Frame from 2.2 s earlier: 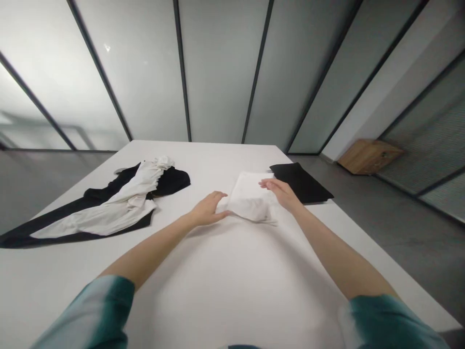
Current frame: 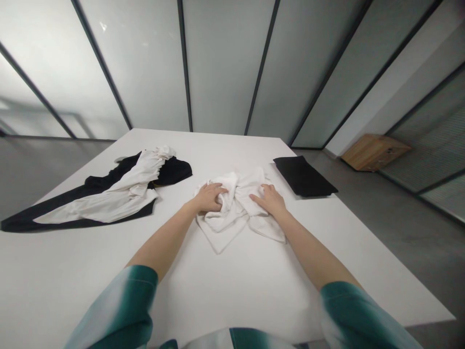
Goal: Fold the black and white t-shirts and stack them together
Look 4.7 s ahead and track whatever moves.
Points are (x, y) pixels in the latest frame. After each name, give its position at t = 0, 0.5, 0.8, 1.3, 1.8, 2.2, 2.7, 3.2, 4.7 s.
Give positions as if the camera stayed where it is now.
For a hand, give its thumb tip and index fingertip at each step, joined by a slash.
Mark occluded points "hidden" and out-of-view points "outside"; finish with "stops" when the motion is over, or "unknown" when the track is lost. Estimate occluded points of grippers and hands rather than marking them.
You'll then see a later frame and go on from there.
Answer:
white collared shirt: (238, 205) (227, 199) (231, 196) (223, 182) (220, 183) (210, 194) (218, 188) (151, 149) (123, 204)
right hand: (251, 196)/(259, 188) (241, 210)/(239, 203) (260, 182)/(264, 187) (253, 158)/(252, 157) (245, 196)/(249, 197) (234, 187)/(236, 181) (247, 148)/(239, 143) (280, 183)/(279, 184) (273, 187)/(271, 188)

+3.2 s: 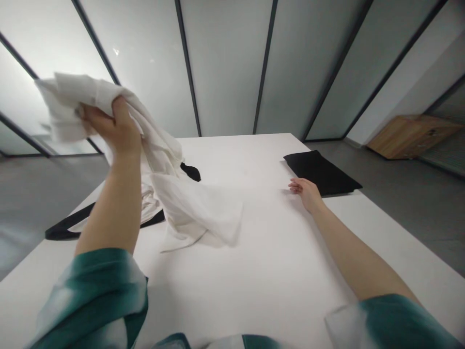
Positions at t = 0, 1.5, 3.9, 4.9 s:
white collared shirt: (156, 160) (133, 214) stops
black t-shirt with pink print: (321, 172) (321, 172) (225, 237) (247, 183)
left hand: (126, 110)/(102, 96) (95, 142)/(103, 148) unknown
right hand: (293, 182)/(292, 183) (285, 187)/(283, 188) (264, 203)/(259, 203) (276, 168)/(274, 168)

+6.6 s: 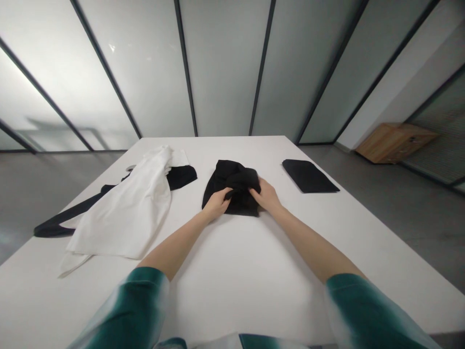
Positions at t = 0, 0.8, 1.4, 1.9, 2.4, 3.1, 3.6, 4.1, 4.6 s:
black t-shirt with pink print: (234, 186) (232, 206) (232, 208) (189, 197) (142, 184) (144, 188) stops
black t-shirt with white logo: (309, 176) (309, 176) (309, 176) (309, 176) (309, 176) (309, 174) (252, 184) (239, 183) (239, 194)
left hand: (229, 197)/(236, 192) (181, 163)/(179, 164) (196, 211)/(196, 196) unknown
right hand: (251, 188)/(251, 179) (277, 172)/(278, 170) (271, 190)/(268, 185) (278, 181)/(278, 183) (274, 185)/(274, 187) (296, 181)/(302, 174) (256, 183)/(251, 181) (255, 191)/(254, 194) (251, 194)/(260, 172)

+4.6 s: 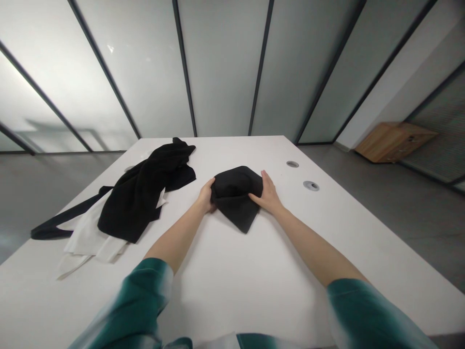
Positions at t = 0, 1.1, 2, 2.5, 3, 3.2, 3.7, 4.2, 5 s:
black t-shirt with white logo: (238, 194) (234, 188) (231, 189) (241, 184) (243, 191) (245, 189) (205, 180) (129, 128) (167, 171)
left hand: (216, 178)/(224, 183) (231, 192)/(234, 189) (193, 172)/(199, 173) (219, 185)/(215, 178) (215, 192)/(211, 193) (212, 182)/(206, 180) (165, 140)/(155, 131) (108, 85)/(50, 75) (170, 191)/(174, 183)
right hand: (249, 194)/(259, 172) (240, 204)/(234, 201) (261, 189)/(261, 188) (261, 186)/(262, 182) (281, 179)/(276, 178) (293, 146)/(287, 145) (277, 161)/(273, 162) (259, 194)/(256, 196) (257, 198)/(253, 199)

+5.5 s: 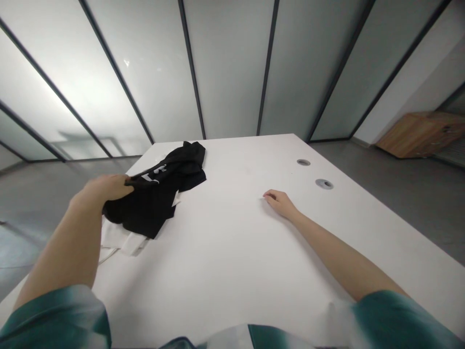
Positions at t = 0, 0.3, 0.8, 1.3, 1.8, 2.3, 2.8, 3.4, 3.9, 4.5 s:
black t-shirt with white logo: (167, 172) (158, 171) stops
right hand: (266, 197)/(263, 199) (270, 193)/(267, 195) (275, 186)/(271, 185) (263, 193)/(263, 183) (256, 198)/(260, 185) unknown

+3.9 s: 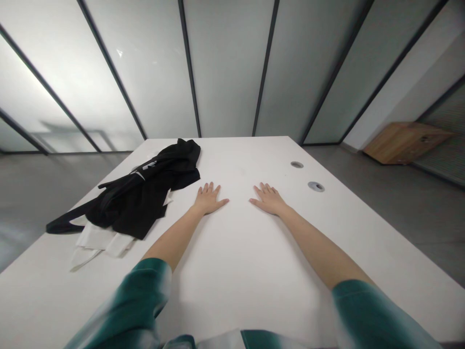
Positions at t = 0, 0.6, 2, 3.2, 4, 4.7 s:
black t-shirt with white logo: (149, 169) (149, 169) (149, 169) (149, 169) (156, 168) (217, 185)

